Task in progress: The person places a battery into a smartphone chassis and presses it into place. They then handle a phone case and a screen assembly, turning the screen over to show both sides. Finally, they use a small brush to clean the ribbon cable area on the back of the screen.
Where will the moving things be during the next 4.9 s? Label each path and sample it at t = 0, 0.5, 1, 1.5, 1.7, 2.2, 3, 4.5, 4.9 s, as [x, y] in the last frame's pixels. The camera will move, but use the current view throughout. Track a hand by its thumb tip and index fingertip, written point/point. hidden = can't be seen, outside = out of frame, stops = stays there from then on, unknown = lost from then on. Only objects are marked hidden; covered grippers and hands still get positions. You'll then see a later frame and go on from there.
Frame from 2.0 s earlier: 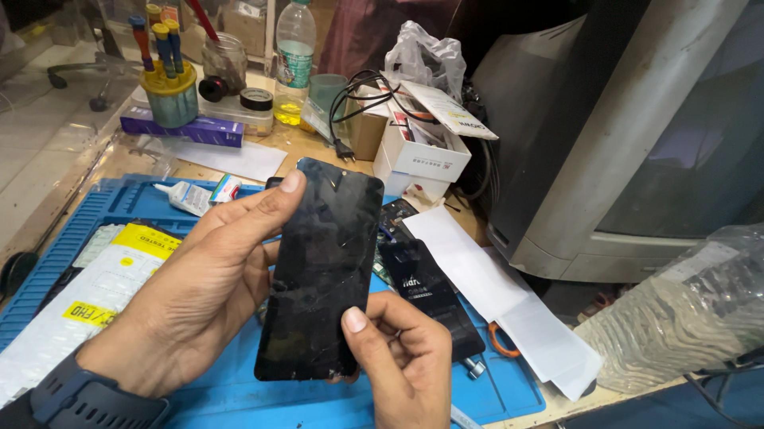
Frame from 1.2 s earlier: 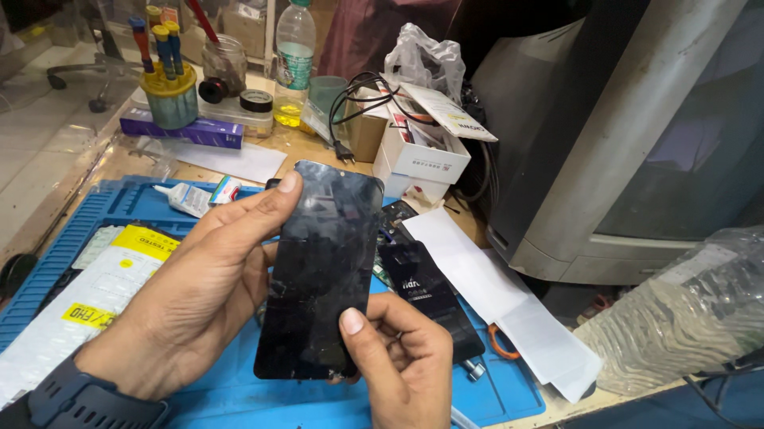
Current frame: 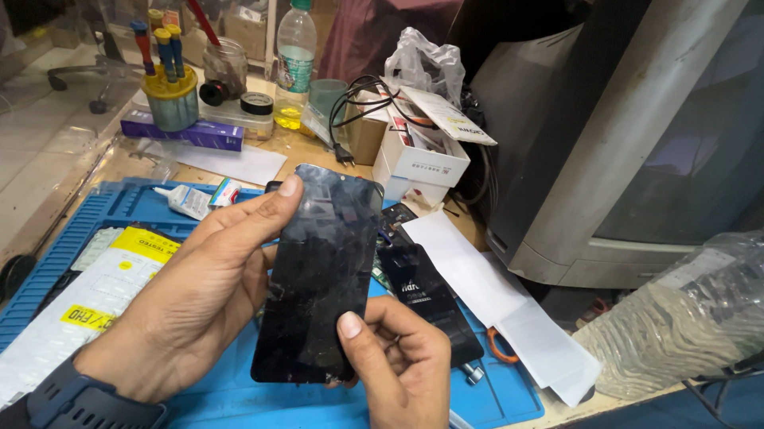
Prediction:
phone screen assembly with green back and ribbon cable: [318, 275] [318, 276] [330, 276] [262, 270] [290, 277] [296, 275] [293, 251] [292, 279] [297, 277]
left hand: [290, 190]/[327, 222] [290, 189]/[332, 222] [305, 198]/[326, 195] [257, 198]/[317, 193] [274, 182]/[344, 208] [236, 165]/[328, 193] [211, 151]/[253, 159] [249, 189]/[304, 187] [237, 255]/[252, 267]
right hand: [347, 320]/[332, 327] [347, 319]/[332, 327] [350, 318]/[343, 320] [341, 315]/[348, 271] [322, 329]/[312, 316] [329, 317]/[312, 323] [327, 319]/[325, 304] [346, 306]/[330, 287] [370, 294]/[368, 261]

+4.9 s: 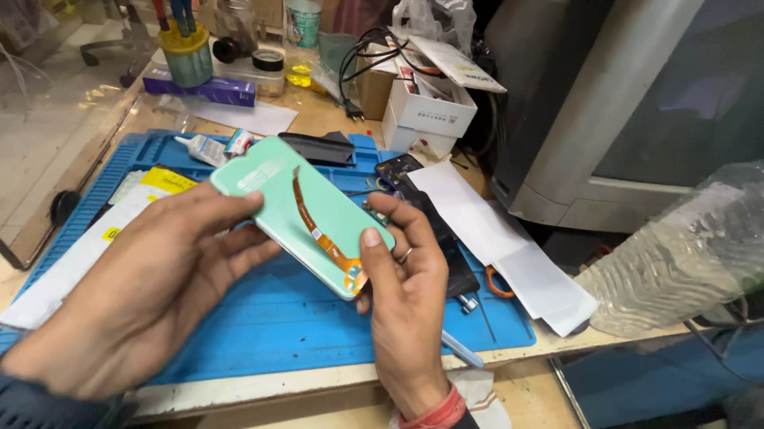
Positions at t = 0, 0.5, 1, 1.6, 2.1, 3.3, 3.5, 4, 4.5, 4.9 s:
phone screen assembly with green back and ribbon cable: [303, 214] [289, 243] [288, 240] [257, 253] [231, 301] [170, 345] [186, 330] [203, 300] [268, 260] [266, 256]
left hand: [248, 193]/[263, 207] [245, 276]/[239, 237] [201, 259]/[239, 220] [188, 256]/[211, 225] [195, 254]/[236, 248] [117, 235]/[262, 241] [120, 224]/[238, 230] [104, 204]/[234, 195] [239, 230]/[266, 218] [230, 223]/[271, 214]
right hand: [370, 230]/[371, 203] [372, 239]/[367, 203] [375, 235]/[364, 200] [390, 223]/[380, 214] [360, 285]/[367, 259] [369, 285]/[365, 263] [368, 285]/[364, 268] [365, 273]/[347, 247] [332, 284]/[331, 254] [319, 301]/[321, 259]

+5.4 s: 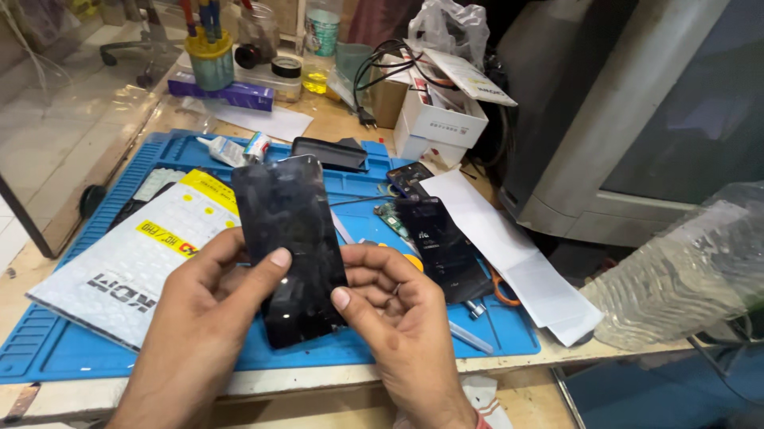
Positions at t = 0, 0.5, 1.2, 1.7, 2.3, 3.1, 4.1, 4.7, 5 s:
phone screen assembly with green back and ribbon cable: [292, 251] [300, 258] [298, 263] [258, 248] [215, 240] [209, 239] [233, 235] [170, 241] [194, 249]
blue toothbrush: [466, 336] [466, 336] [466, 336] [466, 336] [402, 293] [349, 308] [367, 285] [390, 262] [380, 273]
left hand: [283, 263]/[279, 248] [297, 271]/[304, 241] [292, 274]/[296, 252] [236, 238]/[265, 222] [178, 237]/[214, 212] [179, 243]/[206, 210] [218, 253]/[230, 215] [130, 223]/[224, 207] [113, 208]/[240, 199]
right hand: [336, 295]/[339, 256] [328, 305]/[345, 243] [327, 307]/[338, 247] [372, 284]/[377, 268] [405, 295]/[409, 284] [351, 312]/[350, 300] [374, 301]/[370, 274] [387, 268]/[374, 261] [376, 282]/[365, 273]

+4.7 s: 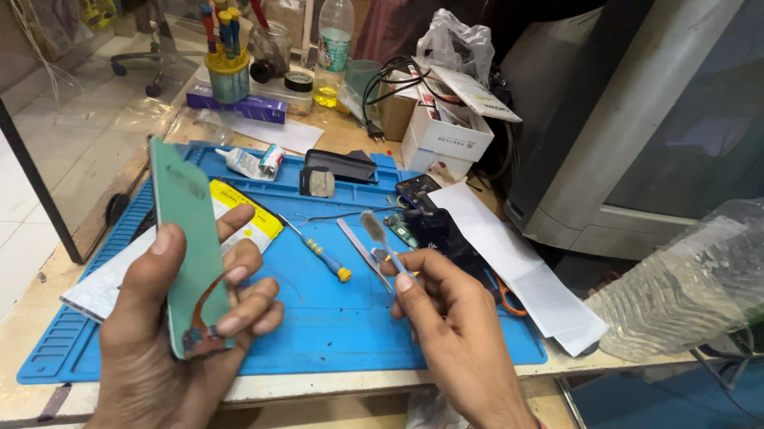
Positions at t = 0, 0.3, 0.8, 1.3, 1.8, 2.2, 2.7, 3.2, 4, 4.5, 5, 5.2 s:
phone screen assembly with green back and ribbon cable: [191, 248] [213, 257] [282, 280] [312, 310] [356, 333] [344, 332] [346, 335] [345, 341] stops
blue toothbrush: [402, 272] [392, 281] [439, 265] [363, 308] [395, 289] [388, 285] [381, 285] [371, 291] [383, 282] [377, 286] stops
left hand: [157, 231]/[241, 216] [141, 216]/[257, 209] [280, 269]/[304, 285] [320, 303]/[307, 233] [340, 338]/[345, 315] [330, 312]/[341, 300] [332, 318]/[334, 307] [327, 313]/[321, 282] [326, 303]/[322, 296] [326, 307]/[329, 296] [324, 309]/[321, 300] [328, 311]/[328, 298]
right hand: [398, 277]/[384, 271] [386, 291]/[374, 282] [403, 268]/[406, 259] [348, 365]/[342, 287] [347, 302]/[350, 297] [353, 291]/[356, 289] [343, 293]/[349, 290] [345, 297]/[344, 289] [375, 277]/[365, 287] [369, 280]/[372, 285] stops

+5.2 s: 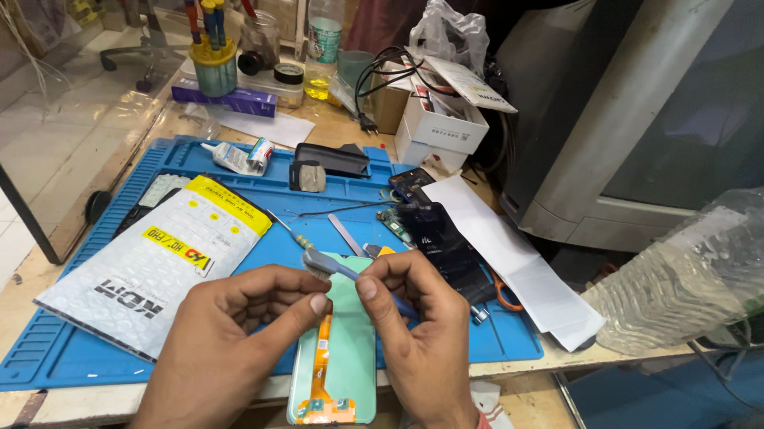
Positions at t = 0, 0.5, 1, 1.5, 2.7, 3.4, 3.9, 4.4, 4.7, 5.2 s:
blue toothbrush: [369, 284] [368, 287] [370, 288] [372, 288] [373, 289] [377, 292] [382, 306] [377, 310] [376, 312] [370, 321]
left hand: [320, 308]/[321, 295] [325, 326]/[323, 311] [322, 324]/[326, 311] [315, 307]/[321, 299] [320, 325]/[329, 306] [309, 339]/[320, 327] [307, 316]/[316, 307] [296, 311]/[303, 305] [293, 315]/[303, 304] [298, 305]/[305, 303]
right hand: [361, 280]/[365, 280] [360, 283]/[365, 284] [363, 284]/[367, 285] [365, 283]/[367, 283] [367, 286]/[370, 285] [368, 289]/[373, 287] [369, 306]/[382, 298] [365, 312]/[383, 309] [361, 316]/[381, 313] [353, 324]/[372, 317]

